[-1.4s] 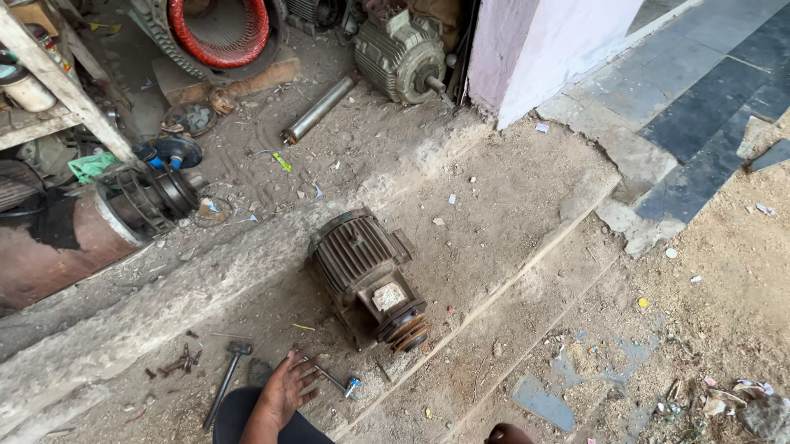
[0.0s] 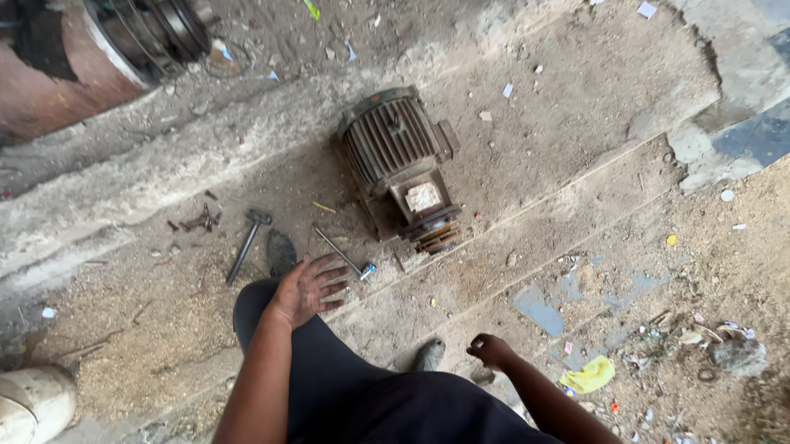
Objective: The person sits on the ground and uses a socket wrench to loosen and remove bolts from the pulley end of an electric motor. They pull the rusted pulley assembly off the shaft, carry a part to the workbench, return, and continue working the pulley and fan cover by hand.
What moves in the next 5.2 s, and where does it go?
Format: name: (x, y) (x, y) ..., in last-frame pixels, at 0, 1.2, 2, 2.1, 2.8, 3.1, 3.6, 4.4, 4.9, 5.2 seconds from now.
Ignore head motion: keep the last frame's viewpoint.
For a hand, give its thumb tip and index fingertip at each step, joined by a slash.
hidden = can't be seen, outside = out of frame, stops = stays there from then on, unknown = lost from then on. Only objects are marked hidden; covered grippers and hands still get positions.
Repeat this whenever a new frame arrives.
rusty pulley (impeller): (437, 238) (437, 238) (437, 238) (437, 238) (436, 248) (438, 249) (435, 250) (443, 252) stops
left hand: (307, 253)/(339, 255) (366, 226)/(379, 231) (356, 242)/(413, 244) (368, 233)/(403, 247) (419, 222)/(418, 234) (403, 218)/(401, 236) (397, 213)/(400, 236) (411, 229)/(419, 247) stops
right hand: (456, 345)/(463, 342) (429, 240)/(429, 237) (457, 282)/(467, 267) (462, 286)/(473, 274) (450, 226)/(456, 222) (450, 224)/(454, 224) (450, 224)/(456, 225) (451, 211)/(465, 216) (453, 210)/(466, 210) (462, 208)/(469, 214)

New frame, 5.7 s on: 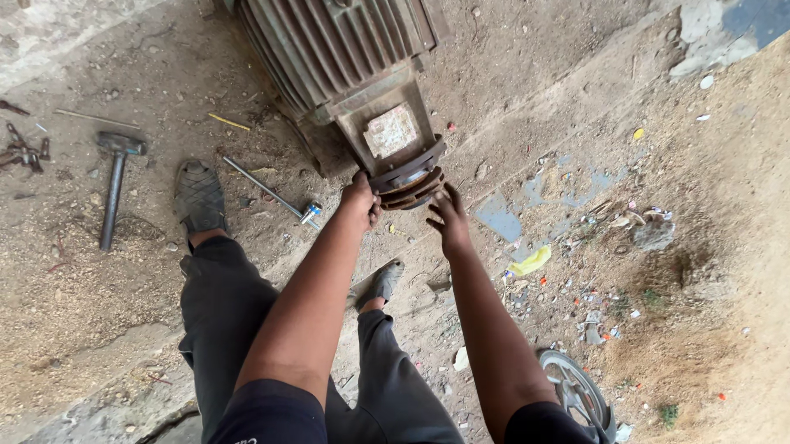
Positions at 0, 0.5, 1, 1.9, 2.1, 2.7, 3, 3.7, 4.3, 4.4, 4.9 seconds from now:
small metal washer: hidden hidden hidden hidden hidden hidden hidden hidden (414, 212) (415, 211) (248, 178)
left hand: (361, 162)/(377, 188) (358, 166)/(373, 191) (359, 169)/(373, 190) (358, 164)/(374, 188) (358, 164)/(372, 189) (356, 165)/(372, 189) (355, 168)/(369, 191) (356, 165)/(369, 192) (356, 166)/(370, 190) (356, 166)/(372, 190) (360, 143)/(344, 173)
right hand: (435, 184)/(444, 172) (395, 206)/(446, 166) (415, 188)/(439, 156) (387, 206)/(437, 182) (457, 161)/(435, 174) (424, 172)/(432, 165) (450, 177)/(408, 178) (436, 198)/(417, 191) (409, 184)/(407, 183) (418, 191)/(413, 190) (349, 221)/(347, 223)

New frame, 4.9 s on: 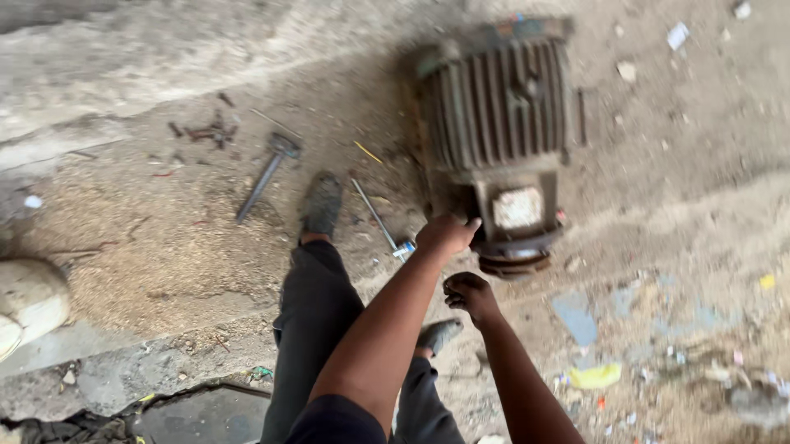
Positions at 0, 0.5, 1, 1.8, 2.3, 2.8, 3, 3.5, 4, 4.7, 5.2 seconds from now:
rusty pulley (impeller): (515, 263) (515, 263) (515, 263) (515, 263) (515, 263) (515, 263) (515, 263) (515, 263) (515, 263) (515, 263) (506, 240)
small metal washer: (374, 207) (240, 128) stops
left hand: (484, 210)/(458, 230) (310, 106)/(320, 116) (462, 179)/(447, 159) (508, 256)/(495, 192) (484, 266)/(485, 204) (482, 272)/(479, 209) (490, 270)/(485, 209) (504, 255)/(490, 199) (508, 231)/(498, 185) (557, 199)/(484, 159) (539, 214)/(469, 159)
right hand: (446, 274)/(443, 275) (289, 149)/(292, 152) (457, 221)/(453, 214) (495, 225)/(511, 186) (496, 231)/(500, 198) (494, 238)/(500, 201) (499, 237)/(501, 206) (500, 227)/(509, 206) (498, 217)/(511, 188) (543, 226)/(576, 213) (505, 252)/(528, 233)

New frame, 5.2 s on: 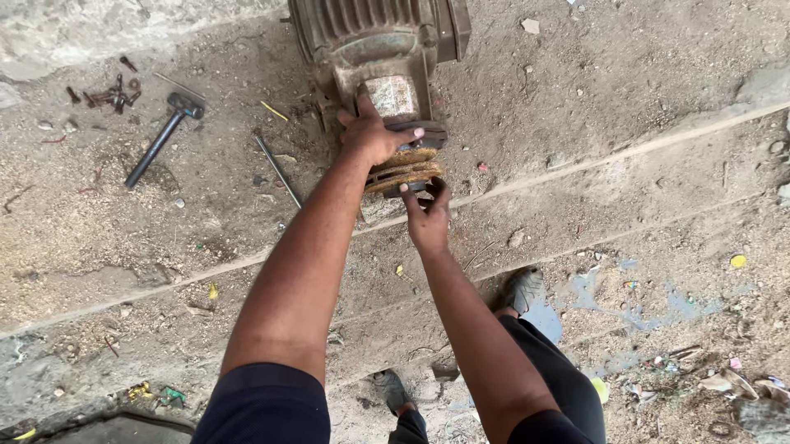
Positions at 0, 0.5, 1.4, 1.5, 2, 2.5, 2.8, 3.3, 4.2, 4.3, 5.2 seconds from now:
right hand: (401, 182)/(434, 170) (380, 187)/(433, 175) (449, 165)/(435, 170) (440, 149)/(425, 158) (414, 191)/(441, 174) (375, 179)/(442, 158) (356, 247)/(371, 224) (385, 170)/(441, 156) (356, 222)/(381, 178) (363, 249)/(388, 214) (362, 239)/(372, 223)

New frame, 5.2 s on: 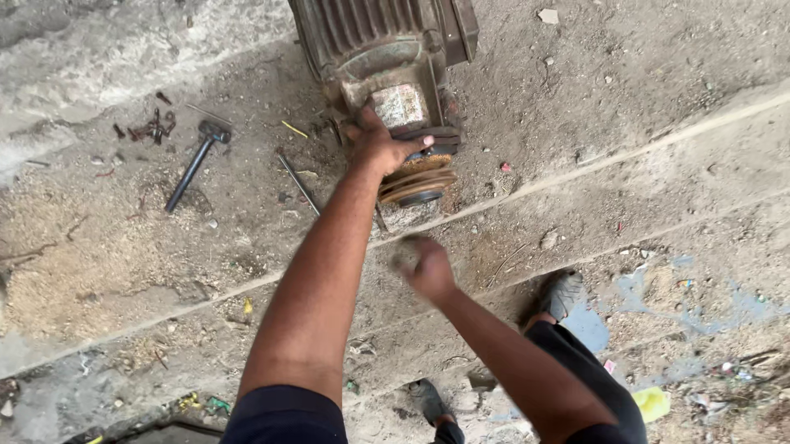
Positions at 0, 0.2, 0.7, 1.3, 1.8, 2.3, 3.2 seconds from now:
right hand: (384, 249)/(394, 233) (467, 177)/(430, 177) (353, 278)/(364, 247) (461, 160)/(426, 161) (412, 298)/(415, 286) (401, 221)/(403, 183) (385, 214)/(409, 158)

